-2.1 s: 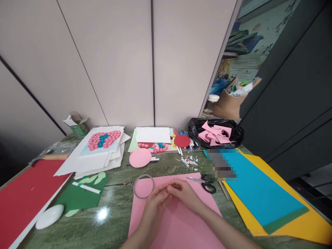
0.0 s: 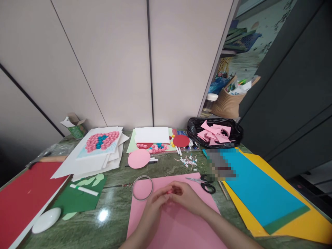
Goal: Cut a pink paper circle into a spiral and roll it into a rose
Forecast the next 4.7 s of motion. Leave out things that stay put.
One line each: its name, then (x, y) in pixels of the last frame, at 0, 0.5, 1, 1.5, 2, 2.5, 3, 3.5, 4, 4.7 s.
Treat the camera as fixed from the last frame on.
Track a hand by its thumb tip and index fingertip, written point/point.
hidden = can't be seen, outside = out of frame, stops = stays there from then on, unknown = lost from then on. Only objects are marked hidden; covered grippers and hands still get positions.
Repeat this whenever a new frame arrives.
right hand: (169, 196)/(166, 194) (170, 194)/(167, 196) (168, 195)/(166, 196) (168, 195)/(164, 195) (170, 194)/(167, 196) (168, 194)/(164, 193) (168, 192)/(164, 192) (170, 189)/(166, 193) (169, 192)/(166, 194) (169, 195)/(165, 194)

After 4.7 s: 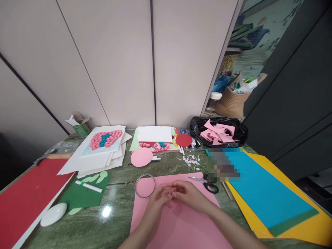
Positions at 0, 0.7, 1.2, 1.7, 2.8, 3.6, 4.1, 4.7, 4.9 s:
small pink rolled paper rose: (172, 191) (172, 189) (172, 190) (172, 190) (170, 191) (166, 186) (161, 180) (163, 181) (164, 182)
thin wooden stick: (227, 190) (227, 190) (227, 190) (227, 190) hidden (210, 169) (181, 202) (181, 214) (181, 213)
left hand: (173, 194)/(174, 185) (171, 204)/(175, 185) (173, 192)/(174, 186) (173, 193)/(174, 187) (169, 187)/(168, 186) (166, 184)/(164, 182) (162, 181)/(160, 176) (165, 183)/(162, 178) (166, 184)/(164, 179)
right hand: (172, 194)/(168, 192) (174, 190)/(168, 190) (172, 192)/(169, 181) (173, 192)/(168, 185) (205, 169)/(204, 171) (209, 166)/(209, 170) (180, 200)/(177, 200) (173, 204)/(177, 221) (173, 204)/(177, 222)

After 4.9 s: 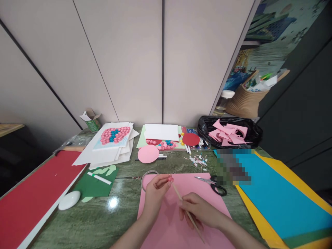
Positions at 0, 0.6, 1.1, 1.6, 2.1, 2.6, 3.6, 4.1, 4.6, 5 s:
thin wooden stick: (188, 212) (189, 211) (190, 208) (190, 206) (190, 203) (190, 196) (191, 198) (190, 196) (190, 201) (190, 203)
left hand: (172, 182)/(170, 176) (172, 182)/(171, 176) (171, 182)/(172, 178) (171, 184)/(172, 180) (170, 184)/(172, 177) (171, 188)/(171, 173) (172, 190)/(172, 177) (173, 190)/(173, 176) (173, 184)/(172, 178) (173, 184)/(171, 179)
right hand: (178, 202)/(182, 220) (178, 200)/(181, 213) (181, 197)/(185, 203) (180, 194)/(182, 204) (180, 189)/(180, 200) (185, 191)/(186, 195) (183, 187)/(184, 200) (185, 190)/(186, 195) (184, 193)/(185, 199) (181, 193)/(186, 205)

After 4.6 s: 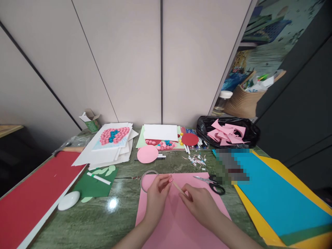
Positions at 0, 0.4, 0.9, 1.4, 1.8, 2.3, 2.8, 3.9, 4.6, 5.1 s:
small pink rolled paper rose: (171, 178) (171, 180) (170, 180) (170, 181) (177, 191) stops
thin wooden stick: (188, 200) (188, 201) (190, 203) (189, 198) (186, 189) (186, 192) (185, 187) (186, 188) (186, 189) (187, 191)
left hand: (172, 183)/(171, 178) (172, 183)/(170, 178) (172, 183)/(168, 178) (170, 180)/(166, 177) (181, 191)/(178, 187) (181, 192)/(176, 185) (179, 190)/(175, 185) (178, 189)/(175, 186) (180, 193)/(178, 185) (176, 196)/(175, 185)
right hand: (183, 192)/(184, 198) (180, 192)/(185, 204) (179, 190)/(179, 197) (183, 187)/(182, 193) (178, 191)/(175, 189) (178, 191)/(177, 197) (177, 188)/(175, 193) (178, 187)/(174, 187) (176, 189)/(173, 189) (176, 190)/(174, 191)

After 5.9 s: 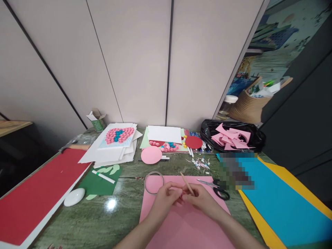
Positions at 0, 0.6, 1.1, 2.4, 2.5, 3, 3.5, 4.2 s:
left hand: (183, 189)/(182, 189) (185, 193)/(182, 188) (189, 198)/(184, 194) (186, 193)/(184, 189) stops
right hand: (182, 195)/(181, 197) (182, 194)/(181, 195) (184, 196)/(181, 201) (183, 191)/(181, 198) (183, 192)/(182, 199) (183, 191)/(177, 189) (181, 193)/(176, 191) (182, 191)/(181, 195)

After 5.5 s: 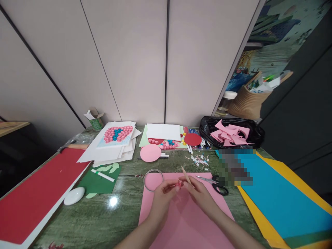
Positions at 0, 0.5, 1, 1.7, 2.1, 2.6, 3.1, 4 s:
small pink rolled paper rose: (180, 184) (180, 191) (180, 189) (180, 187) (179, 189) (179, 186) stops
right hand: (184, 182)/(178, 179) (181, 189)/(178, 188) (181, 188)/(179, 188) (181, 188)/(179, 187) (182, 189)/(178, 187) (181, 186)/(178, 186) stops

